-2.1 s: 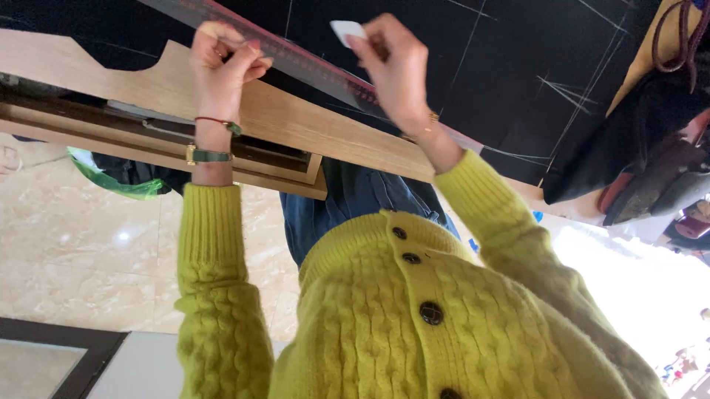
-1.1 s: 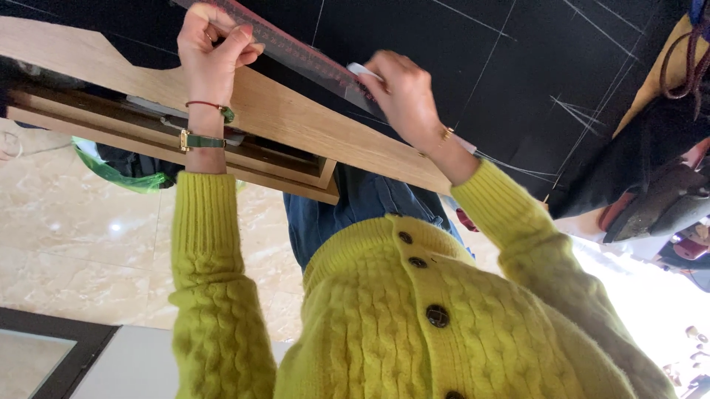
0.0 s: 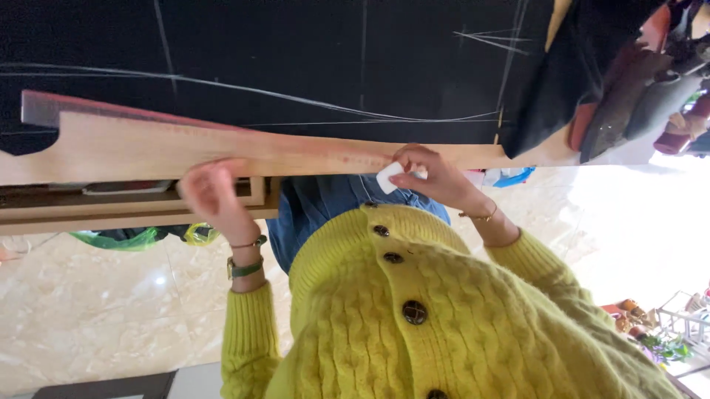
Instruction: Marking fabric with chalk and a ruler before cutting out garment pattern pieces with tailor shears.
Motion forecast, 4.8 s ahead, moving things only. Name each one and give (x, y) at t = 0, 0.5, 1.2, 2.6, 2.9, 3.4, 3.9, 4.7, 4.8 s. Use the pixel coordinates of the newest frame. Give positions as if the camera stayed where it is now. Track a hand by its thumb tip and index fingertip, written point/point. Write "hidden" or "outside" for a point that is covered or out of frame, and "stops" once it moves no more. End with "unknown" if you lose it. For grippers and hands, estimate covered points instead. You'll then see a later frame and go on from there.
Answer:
clear ruler with red edge: (250, 146) (473, 14) (342, 168) (311, 153) (305, 147) (301, 135) (295, 126) (299, 123) (302, 138)
white tailor's chalk: (390, 177) (502, 50) (482, 119) (475, 117) (458, 118) (435, 119) (414, 119) (318, 156) (353, 173)
wooden drawer: (128, 211) (146, 211) (166, 204) stops
left hand: (225, 166)/(205, 168) (211, 209)/(197, 203) (292, 177)/(288, 174) (299, 153)/(276, 150) (299, 146)/(281, 144) (297, 135)/(276, 132) (296, 125)/(277, 122) (287, 123)/(272, 118) (281, 136)/(263, 132)
right hand: (391, 184)/(402, 177) (501, 51)/(513, 52) (482, 121)/(486, 116) (484, 111)/(487, 123) (463, 116)/(470, 121) (442, 119)/(448, 124) (418, 122)/(424, 124) (328, 153)/(334, 148) (359, 170)/(366, 165)

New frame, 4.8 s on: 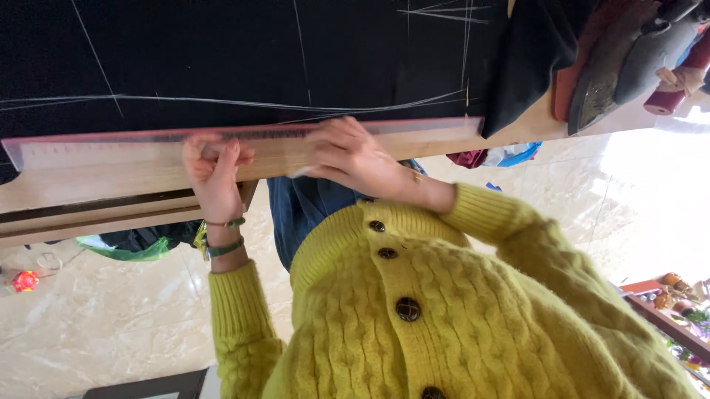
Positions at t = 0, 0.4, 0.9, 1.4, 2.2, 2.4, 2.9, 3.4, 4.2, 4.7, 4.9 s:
clear ruler with red edge: (250, 141) (276, 134) hidden hidden hidden hidden hidden hidden hidden hidden hidden
white tailor's chalk: (301, 172) (396, 145) hidden hidden hidden hidden hidden hidden hidden hidden hidden
large tailor shears: hidden hidden outside outside outside (709, 4) (638, 79) outside outside (675, 76) (623, 99)
steam iron: (623, 64) (623, 64) (623, 64) (623, 64) (623, 64) (623, 64) (623, 64) (623, 64) (679, 1) (658, 4) (658, 4)
left hand: (235, 140)/(216, 138) (229, 149)/(219, 146) (321, 116)/(282, 91) (328, 112)/(290, 91) (407, 147)/(412, 141) (431, 139)/(427, 133) (456, 118)/(459, 133) (446, 119)/(447, 127) (449, 120)/(452, 132) (461, 115)/(467, 129) (462, 116)/(467, 116)
right hand: (306, 168)/(315, 162) (399, 144)/(406, 131) unknown

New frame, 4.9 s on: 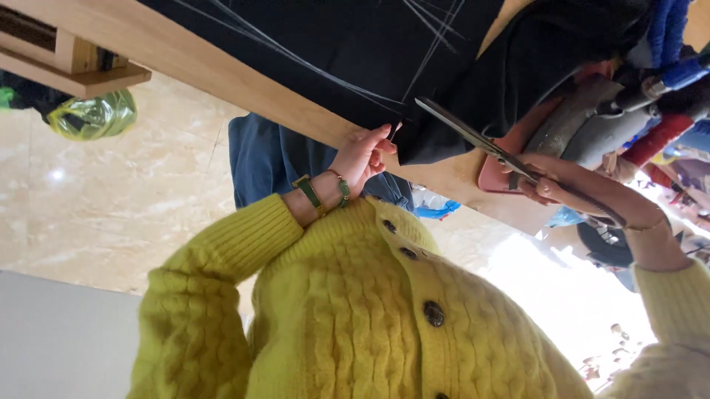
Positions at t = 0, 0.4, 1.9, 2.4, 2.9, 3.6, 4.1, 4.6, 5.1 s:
large tailor shears: (513, 163) (484, 151) (464, 141) (467, 141) (449, 135) (424, 127) (408, 126) (394, 119) (369, 113)
left hand: (389, 128)/(395, 133) (389, 129)/(390, 153) (391, 131)/(385, 152) (396, 133)/(392, 148) (399, 131)/(394, 149) (402, 133)/(398, 150) (401, 134)/(398, 150) (402, 139)/(398, 154) (399, 148)/(392, 162)
right hand: (538, 190)/(512, 189) (515, 170)/(494, 158) (471, 161)/(450, 146) (471, 158)/(455, 145) (454, 154)/(445, 148) (429, 146)/(431, 148) (414, 138)/(429, 152) (401, 133)/(406, 143) (375, 125)/(380, 139)

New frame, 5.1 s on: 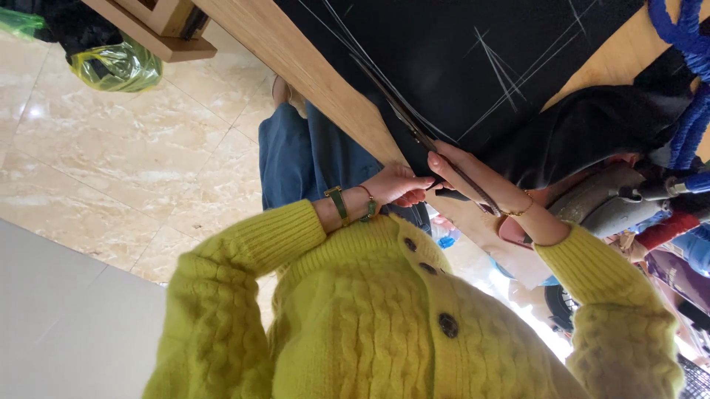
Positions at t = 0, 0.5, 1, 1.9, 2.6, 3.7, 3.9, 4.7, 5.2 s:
large tailor shears: (426, 142) (412, 126) (402, 114) (366, 79) (332, 40) outside outside outside (485, 152)
left hand: (437, 180)/(424, 191) (436, 183)/(423, 195) (437, 184)/(425, 196) (440, 188)/(430, 196) (440, 192)/(436, 196) (439, 194)/(431, 201) (440, 193)/(430, 201) (429, 193)/(426, 199) (396, 133)/(413, 125)
right hand: (430, 155)/(427, 168) (420, 146)/(418, 164) (406, 132)/(408, 147) (367, 88)/(377, 114) (334, 38)/(352, 79) outside/(320, 32) outside/(308, 12) outside/(317, 20) (470, 160)/(470, 160)

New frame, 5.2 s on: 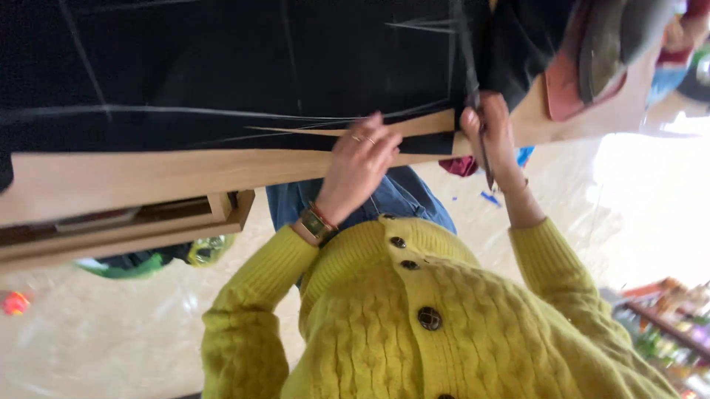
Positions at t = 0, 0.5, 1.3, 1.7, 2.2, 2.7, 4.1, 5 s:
large tailor shears: (474, 94) (518, 93) (488, 145) (441, 175) (379, 176) (387, 147) (379, 134) (415, 149)
chalk-marked black fabric: (222, 61) (222, 61) (222, 61) (222, 61) outside outside outside outside
bunched black fabric offcut: (527, 44) (558, 64) (465, 16) stops
left hand: (399, 150)/(404, 135) (394, 143)/(397, 99) (399, 123)/(417, 117) (394, 111)/(406, 105) (405, 108)/(408, 109) (404, 106)/(409, 106) (403, 102)/(410, 103) (408, 111)/(411, 105)
right hand: (467, 112)/(469, 108) (508, 87)/(514, 99) (491, 171)/(464, 172) (455, 194)/(412, 183) (386, 189)/(353, 175) (389, 150)/(359, 142) (380, 127)/(356, 140) (410, 150)/(382, 147)

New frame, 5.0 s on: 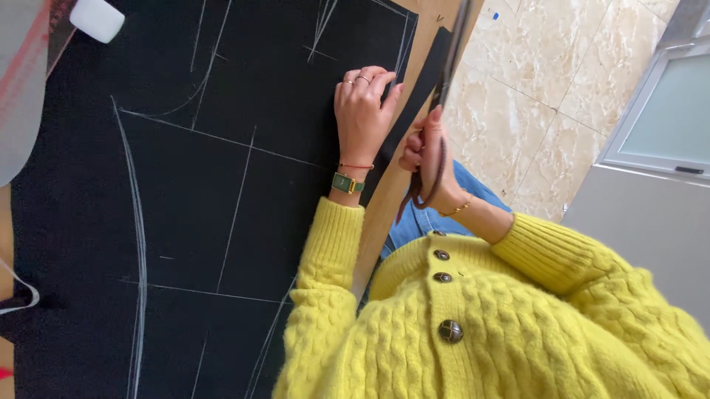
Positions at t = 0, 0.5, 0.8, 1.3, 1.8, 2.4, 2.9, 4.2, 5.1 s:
large tailor shears: (439, 100) (488, 104) (439, 107) (385, 204) (361, 255) (337, 237) (330, 257) (315, 275) (305, 301)
chalk-marked black fabric: (205, 216) (205, 216) (205, 216) (205, 216) (265, 150) (253, 167) (251, 174) (244, 195) (234, 202)
left hand: (399, 85)/(395, 77) (394, 93)/(400, 83) (427, 171)/(411, 141) (355, 256)/(341, 271) (325, 291)/(321, 299) (325, 296)/(321, 300) stops
right hand: (438, 108)/(416, 129) (487, 126)/(466, 124) (454, 135)/(429, 119) (416, 190)/(385, 196) (374, 257)/(378, 230) (345, 236)/(346, 221) (339, 259)/(329, 249) (318, 277)/(332, 262) (304, 304)/(325, 283)

